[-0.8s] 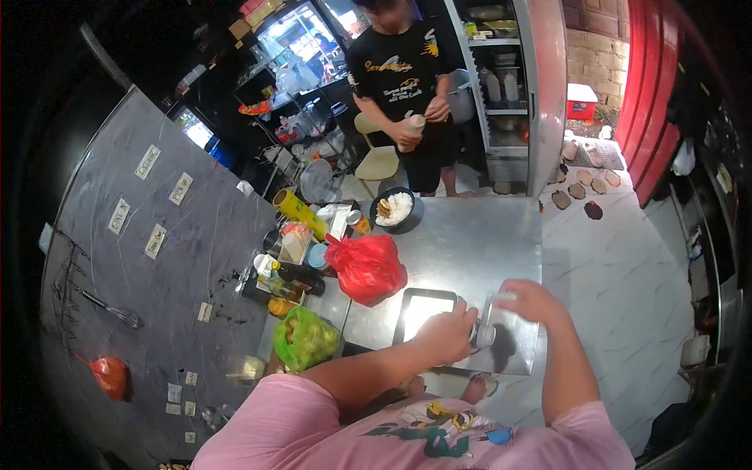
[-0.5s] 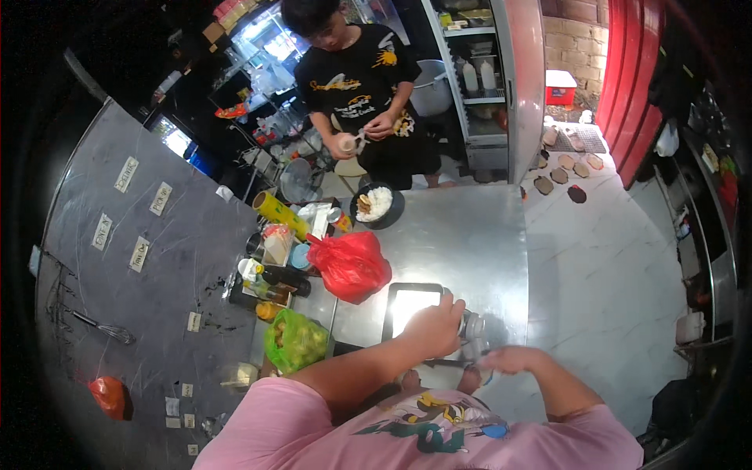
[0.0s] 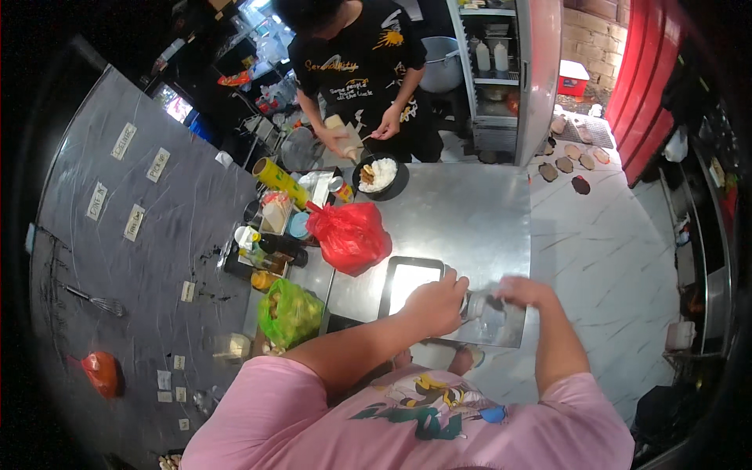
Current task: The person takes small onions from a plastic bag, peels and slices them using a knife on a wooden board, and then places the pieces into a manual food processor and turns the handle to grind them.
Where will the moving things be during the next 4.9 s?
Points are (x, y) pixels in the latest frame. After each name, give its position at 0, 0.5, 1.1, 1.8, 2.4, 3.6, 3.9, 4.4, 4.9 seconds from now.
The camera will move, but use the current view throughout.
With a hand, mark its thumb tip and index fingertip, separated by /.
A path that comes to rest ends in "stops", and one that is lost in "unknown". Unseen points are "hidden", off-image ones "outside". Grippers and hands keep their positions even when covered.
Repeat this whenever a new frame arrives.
food processor crank handle: (482, 300) (462, 334) (469, 334) (477, 333) (467, 325) (467, 325) (467, 325) (467, 325) (479, 315)
gray plastic food pusher: hidden hidden hidden (391, 293) (357, 289) stops
left hand: (454, 315)/(455, 284) (451, 315)/(453, 284) (460, 320)/(459, 286) (392, 289)/(397, 270) (360, 291)/(351, 274) (391, 298)/(389, 284) (393, 307)/(390, 294) stops
right hand: (491, 291)/(497, 292) (473, 348)/(479, 330) (481, 330)/(490, 339) (490, 336)/(498, 340) (497, 362)/(506, 371) (530, 321)/(558, 304) (525, 322)/(550, 304) (512, 319)/(540, 299) (503, 324)/(527, 301)

